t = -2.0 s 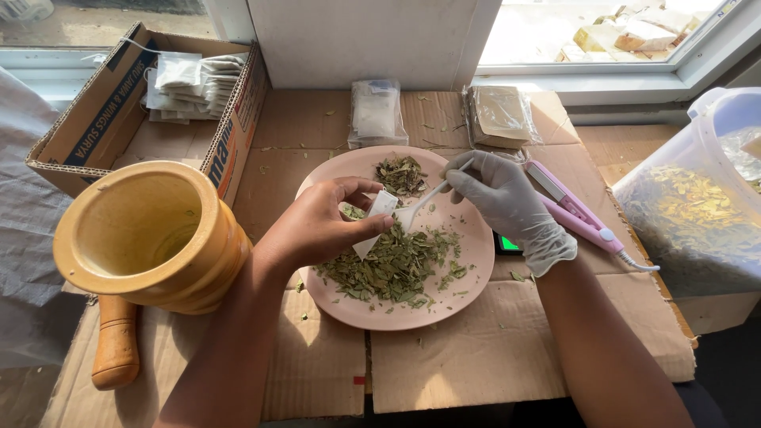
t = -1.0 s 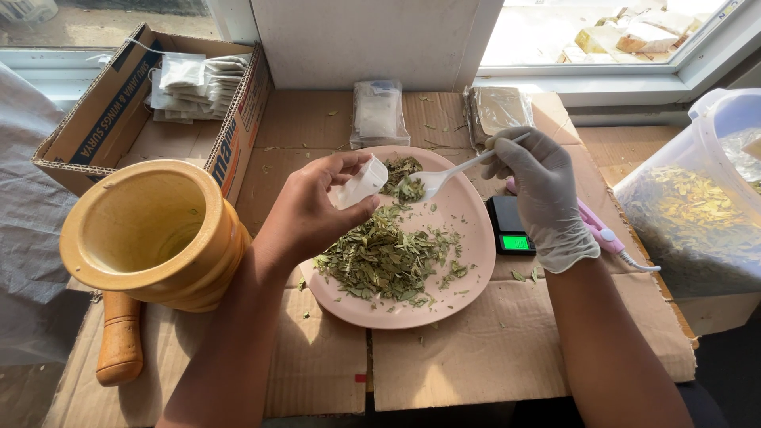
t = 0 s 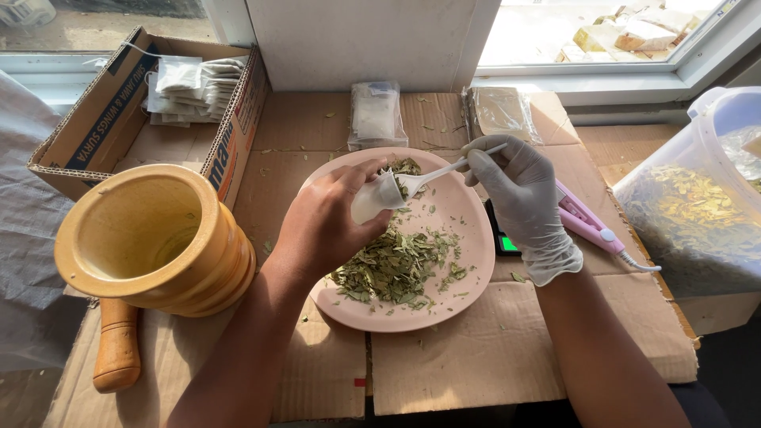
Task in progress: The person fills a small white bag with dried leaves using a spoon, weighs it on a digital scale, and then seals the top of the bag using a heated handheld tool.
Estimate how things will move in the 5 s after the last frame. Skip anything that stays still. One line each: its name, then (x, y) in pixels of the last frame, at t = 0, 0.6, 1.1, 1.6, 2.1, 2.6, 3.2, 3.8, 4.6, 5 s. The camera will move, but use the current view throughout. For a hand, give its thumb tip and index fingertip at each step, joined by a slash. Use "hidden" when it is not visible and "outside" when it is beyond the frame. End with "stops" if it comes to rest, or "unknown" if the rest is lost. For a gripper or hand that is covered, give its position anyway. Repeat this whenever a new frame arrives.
small white tea bag: (376, 197) (383, 193) (391, 183) (374, 192) (375, 204) (373, 207) (358, 188) (350, 180) (364, 207) (352, 195)
white plastic spoon: (440, 172) (428, 180) (437, 172) (415, 185) (415, 192) (415, 195) (453, 154) (436, 200) stops
left hand: (386, 215)/(383, 163) (392, 212)/(387, 165) (385, 207)/(386, 155) (385, 206)/(382, 167) (386, 217)/(388, 188) (387, 217)/(385, 193) (381, 202)/(381, 187) (379, 184)/(375, 174) (388, 229)/(377, 219) (380, 211)/(372, 202)
right hand: (469, 155)/(465, 148) (429, 174)/(427, 164) (449, 166)/(448, 147) (435, 180)/(427, 170) (436, 188)/(429, 180) (439, 187)/(439, 176) (504, 144)/(501, 137) (455, 169)/(451, 161) (447, 177)/(444, 175) (457, 167)/(454, 165)

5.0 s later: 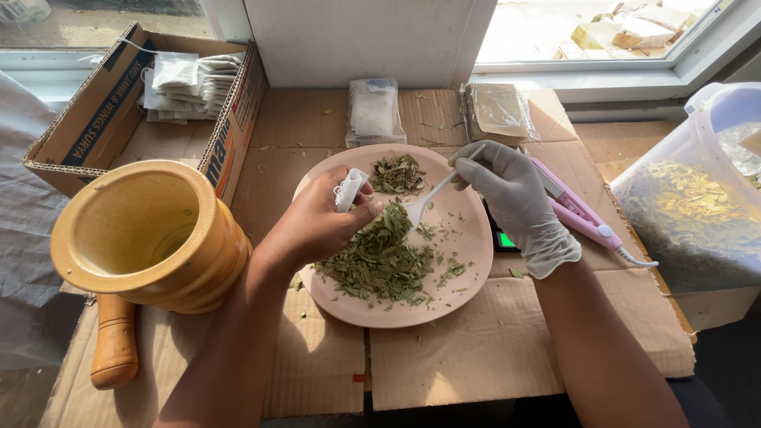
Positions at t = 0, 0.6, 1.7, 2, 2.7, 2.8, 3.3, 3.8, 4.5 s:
small white tea bag: (350, 190) (348, 182) (365, 191) (365, 193) (379, 193) (381, 190) (370, 198) (360, 191) (350, 183)
white plastic spoon: (434, 191) (435, 187) (443, 161) (442, 164) (423, 175) (422, 172) (419, 177) (443, 155) (428, 203)
left hand: (378, 206)/(370, 198) (367, 192)/(366, 178) (364, 205)/(364, 177) (365, 207)/(366, 178) (375, 216)/(376, 166) (390, 211)/(382, 149) (391, 209)/(389, 178) (385, 204)/(378, 184) (377, 187)/(372, 178)
right hand: (455, 162)/(452, 161) (466, 155)/(461, 154) (491, 138)/(486, 136) (484, 144)/(479, 138) (439, 164)/(440, 150) (439, 164)/(440, 148) (448, 168)/(444, 154) (496, 141)/(491, 131) (446, 170)/(443, 164)

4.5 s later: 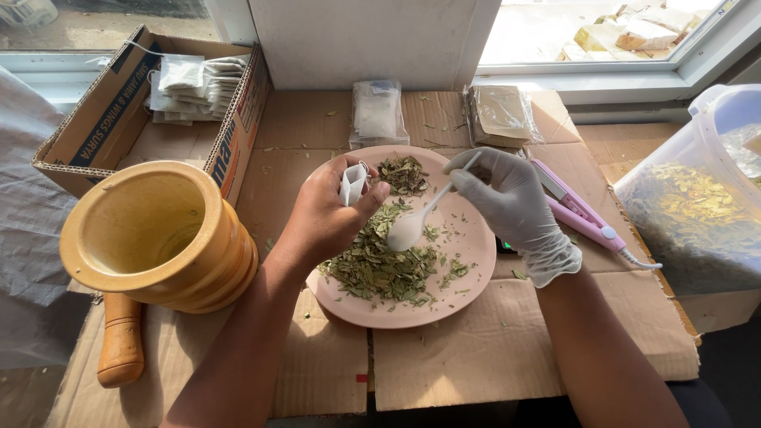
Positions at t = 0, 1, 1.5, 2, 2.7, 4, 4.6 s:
small white tea bag: (353, 184) (371, 202) (362, 194) (354, 184) (354, 184) (350, 181) (364, 193)
white plastic spoon: (430, 204) (423, 201) (419, 204) (428, 195) (431, 192) (436, 185) (449, 166)
left hand: (380, 188)/(375, 179) (407, 225)/(391, 208) (398, 216)/(383, 195) (388, 196)/(374, 175) (383, 195)/(374, 176) (378, 188)/(371, 173) (377, 199)/(370, 176)
right hand: (449, 171)/(445, 166) (443, 177)/(437, 176) (435, 185)/(427, 183) (457, 164)/(448, 164) (466, 161)/(457, 164) (475, 155)/(464, 154) (495, 145)/(482, 139)

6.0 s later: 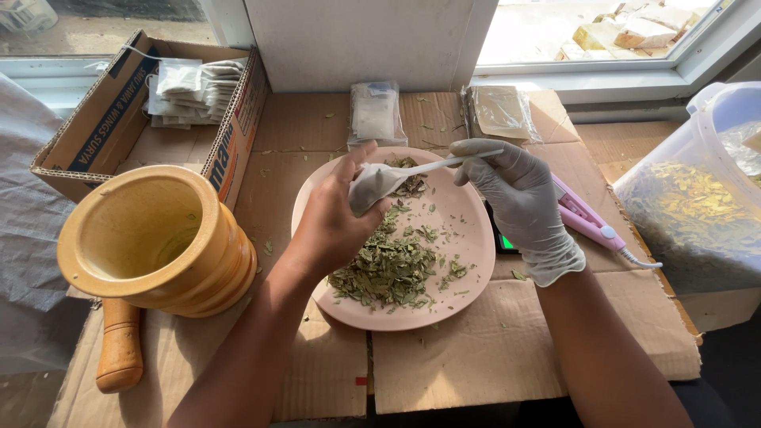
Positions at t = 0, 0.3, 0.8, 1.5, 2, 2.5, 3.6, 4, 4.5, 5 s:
small white tea bag: (372, 188) (375, 200) (378, 207) (392, 181) (391, 180) (387, 182) (337, 165) (330, 159) (332, 162) (336, 164)
white plastic spoon: (433, 165) (424, 179) (418, 187) (445, 159) (452, 155) (442, 159) (394, 207) (366, 230) (409, 180) (409, 174)
left hand: (385, 210)/(374, 147) (392, 215)/(395, 187) (396, 216)/(393, 193) (387, 204)/(381, 154) (382, 190)/(372, 153) (399, 218)/(381, 146) (366, 176)/(332, 132) (361, 169)/(325, 129) (363, 170)/(327, 130) (365, 175)/(334, 136)
right hand: (461, 160)/(454, 144) (455, 166)/(445, 155) (447, 172)/(440, 163) (474, 148)/(471, 140) (487, 137)/(483, 129) (474, 149)/(476, 139) (423, 194)/(418, 181) (388, 226)/(378, 216) (441, 173)/(437, 159) (434, 167)/(430, 155)

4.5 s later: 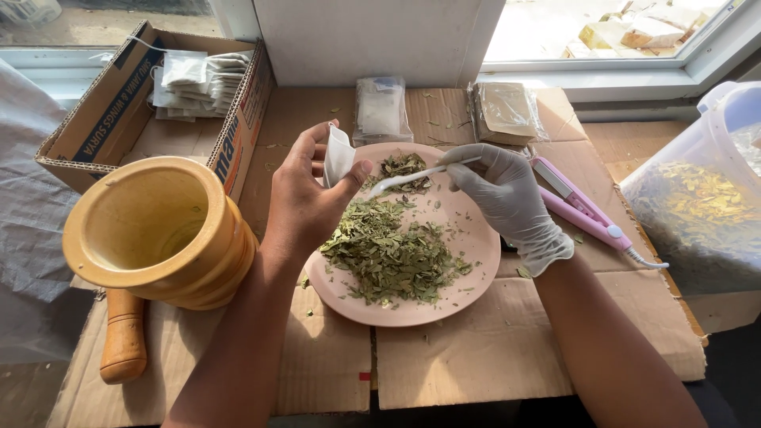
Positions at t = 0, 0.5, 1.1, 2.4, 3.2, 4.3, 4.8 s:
small white tea bag: (338, 157) (342, 159) (345, 162) (366, 184) (368, 185) (379, 201) (365, 185)
white plastic spoon: (415, 176) (415, 171) (433, 175) (436, 192) (441, 198) (430, 199) (434, 196)
left hand: (369, 165)/(333, 125) (371, 171)/(340, 130) (374, 173)/(343, 131) (393, 203)/(384, 179) (395, 208)/(385, 182) (406, 226)/(400, 200) (389, 207)/(382, 180)
right hand: (447, 170)/(444, 156) (440, 164)/(436, 152) (464, 159)/(460, 149) (462, 165)/(455, 160) (465, 169)/(457, 161) (448, 176)/(439, 170) (456, 168)/(447, 160)

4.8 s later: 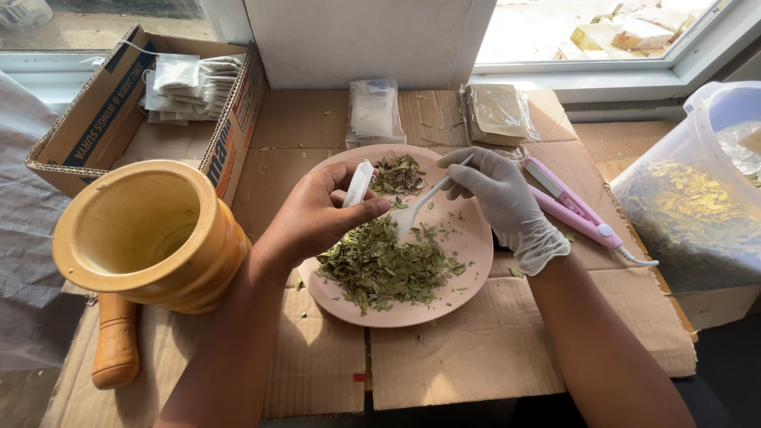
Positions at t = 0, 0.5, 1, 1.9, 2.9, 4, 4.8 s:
small white tea bag: (358, 185) (356, 185) (366, 191) (377, 188) (368, 184) (365, 165) (383, 171)
white plastic spoon: (427, 196) (449, 165) (453, 162) (441, 158) (427, 166) (406, 188) (382, 232)
left hand: (382, 207)/(375, 181) (365, 209)/(361, 156) (370, 213)/(370, 161) (385, 218)/(378, 137) (376, 198)/(370, 136) (353, 154)/(369, 160) (374, 167)/(370, 164)
right hand: (448, 168)/(439, 161) (487, 142)/(477, 133) (493, 140)/(487, 127) (475, 148)/(471, 132) (446, 161)/(442, 142) (437, 176)/(427, 167) (415, 221)/(406, 208)

